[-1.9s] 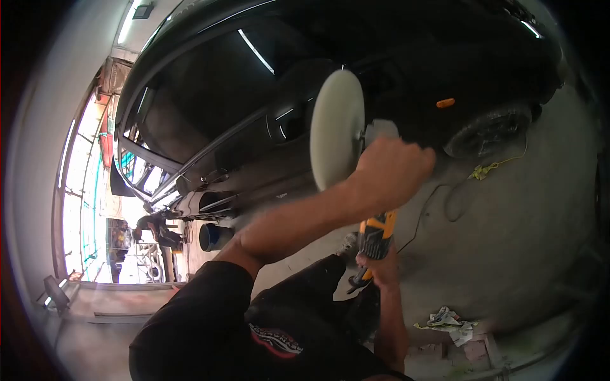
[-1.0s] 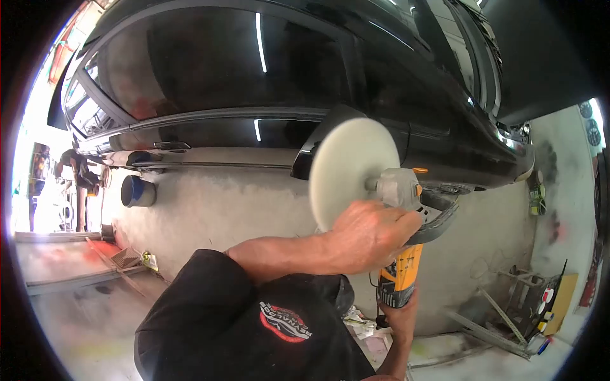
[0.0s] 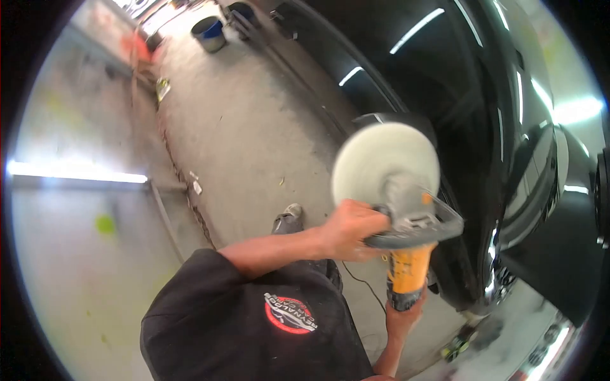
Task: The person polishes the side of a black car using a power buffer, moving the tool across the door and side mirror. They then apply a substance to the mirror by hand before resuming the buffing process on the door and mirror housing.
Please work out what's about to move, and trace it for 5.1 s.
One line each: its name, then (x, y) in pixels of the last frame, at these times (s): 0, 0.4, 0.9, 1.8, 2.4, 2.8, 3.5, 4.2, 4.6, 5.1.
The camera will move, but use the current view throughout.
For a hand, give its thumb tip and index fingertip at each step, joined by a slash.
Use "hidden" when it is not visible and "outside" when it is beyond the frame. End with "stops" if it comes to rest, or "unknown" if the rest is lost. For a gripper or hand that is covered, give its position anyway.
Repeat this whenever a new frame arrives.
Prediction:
orange power buffer with white wool pad: (405, 214) (395, 211) (365, 181) (365, 207) (375, 207) (374, 209) (375, 211) (339, 189) (354, 174) (410, 204)
left hand: (386, 246)/(376, 235) (378, 237)/(375, 223) (334, 200)/(326, 190) (348, 227)/(341, 221) (356, 222)/(351, 215) (349, 221)/(344, 215) (349, 228)/(343, 221) (300, 219)/(290, 213) (319, 197)/(307, 192) (400, 230)/(393, 225)
right hand: (391, 299)/(425, 278) (383, 304)/(416, 279) (369, 276)/(405, 251) (375, 283)/(401, 257) (377, 281)/(404, 258) (381, 287)/(407, 262) (387, 289)/(413, 265) (369, 277)/(397, 247) (375, 274)/(409, 239) (422, 285)/(447, 252)

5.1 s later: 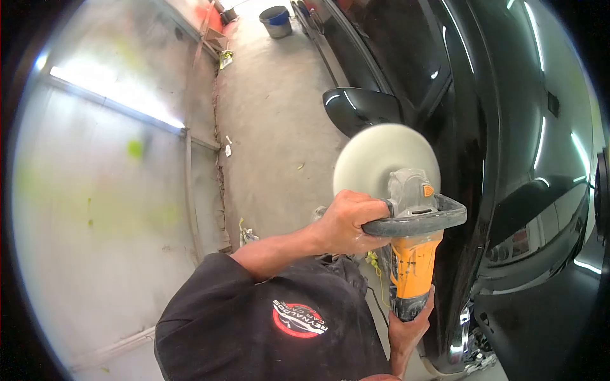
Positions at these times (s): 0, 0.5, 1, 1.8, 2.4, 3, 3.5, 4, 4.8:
orange power buffer with white wool pad: (410, 214) (331, 154) (339, 156) (378, 246) (349, 247) (271, 206) (286, 215) (330, 248) (327, 239)
black car side mirror: (362, 109) (362, 109) (362, 109) (362, 109) (362, 109) (372, 112) (388, 116) stops
left hand: (386, 233)/(378, 223) (287, 157)/(271, 161) (293, 155)/(277, 156) (379, 274)/(381, 267) (344, 271)/(333, 261) (271, 216)/(257, 215) (278, 232)/(264, 228) (320, 266)/(308, 259) (329, 276)/(317, 266)
right hand: (396, 309)/(434, 284) (373, 260)/(403, 217) (363, 264)/(399, 224) (361, 309)/(391, 287) (384, 271)/(412, 246) (341, 114)/(335, 95) (353, 88)/(364, 76) (356, 263)/(366, 250) (346, 290)/(345, 261)

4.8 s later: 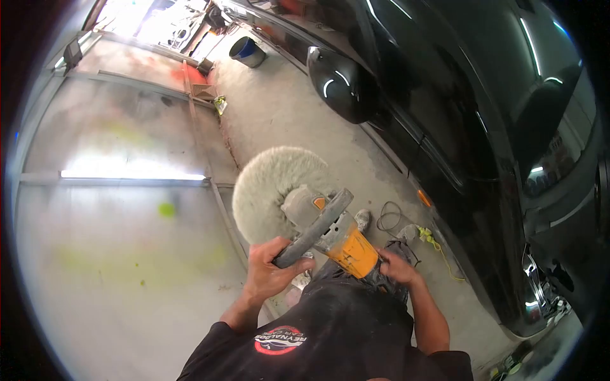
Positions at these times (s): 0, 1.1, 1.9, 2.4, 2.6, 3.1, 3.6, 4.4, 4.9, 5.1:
orange power buffer with white wool pad: (322, 224) (392, 190) (396, 172) (397, 168) (397, 173) (395, 168) (400, 171) (421, 208) (414, 215) (401, 219)
left hand: (313, 261)/(297, 253) (429, 214)/(420, 202) (436, 196)/(436, 179) (438, 192)/(438, 179) (438, 196)/(438, 185) (439, 197)/(440, 182) (448, 200)/(437, 183) (417, 282)/(405, 262) (344, 269)/(355, 241) (320, 243)/(333, 227)
right hand: (373, 274)/(369, 243) (369, 275)/(390, 242) (367, 269)/(387, 241) (369, 268)/(387, 239) (371, 271)/(389, 243) (371, 269)/(387, 238) (385, 280)/(408, 248) (406, 316)/(442, 272) (387, 315)/(441, 301) (361, 302)/(419, 296)

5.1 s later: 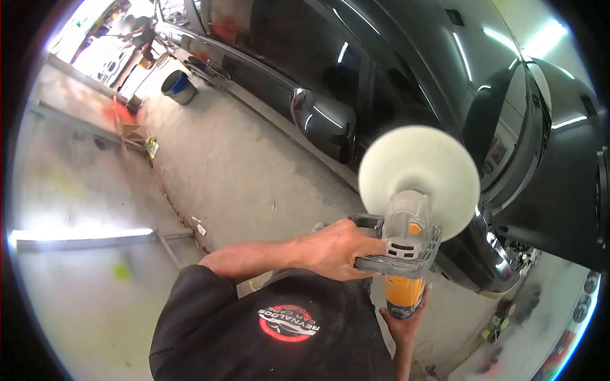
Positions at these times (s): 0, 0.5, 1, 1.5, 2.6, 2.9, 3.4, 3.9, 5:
orange power buffer with white wool pad: (408, 233) (390, 211) (396, 208) (396, 206) (372, 228) (356, 218) (372, 218) (375, 243) hidden
left hand: (371, 270)/(383, 254) (352, 236)/(346, 226) (359, 221)/(350, 213) (360, 219)/(357, 210) (353, 223)/(350, 216) (340, 221)/(343, 215) (359, 237)/(359, 232) (372, 251)/(371, 242) unknown
right hand: (383, 310)/(426, 287) (371, 286)/(411, 275) (379, 285)/(416, 275) (380, 285)/(415, 275) (344, 285)/(374, 277) (327, 264)/(352, 262) (359, 323)/(371, 322) (399, 350)/(406, 353) unknown

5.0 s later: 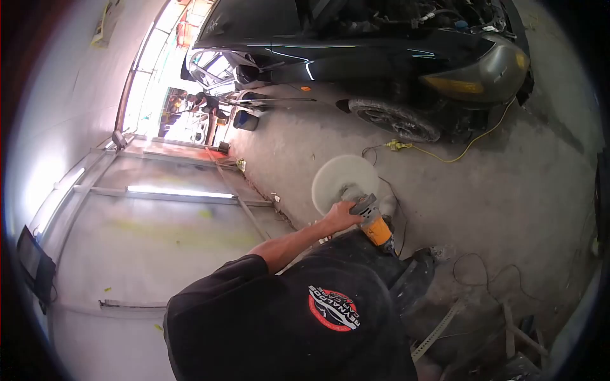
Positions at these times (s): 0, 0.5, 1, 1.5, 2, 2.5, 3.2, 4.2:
orange power buffer with white wool pad: hidden hidden (312, 205) (248, 181) (223, 185) (228, 167) (232, 137) (240, 113)

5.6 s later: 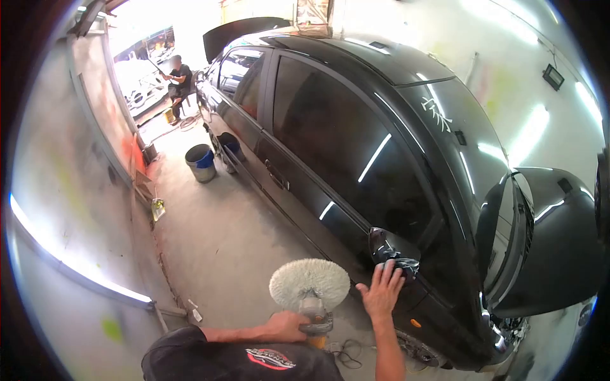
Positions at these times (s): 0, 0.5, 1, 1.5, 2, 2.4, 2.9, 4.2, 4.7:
orange power buffer with white wool pad: (313, 310) (339, 309) (372, 325) (337, 291) (354, 278) (394, 288) (352, 253) (366, 296) (386, 314)
left hand: (304, 338)/(307, 328) (313, 324)/(317, 317) (366, 330)/(367, 325) (318, 294)/(313, 287) (338, 275)/(336, 268) (392, 288)/(392, 276) (339, 249)/(336, 237) (355, 294)/(353, 285) (377, 315)/(375, 306)
right hand: (360, 285)/(382, 267) (351, 350)/(345, 347) outside/(383, 377) (328, 362)/(368, 339) (329, 353)/(370, 334) (345, 366)/(390, 351) (334, 333)/(375, 310) (349, 365)/(384, 344) (369, 380)/(401, 361)

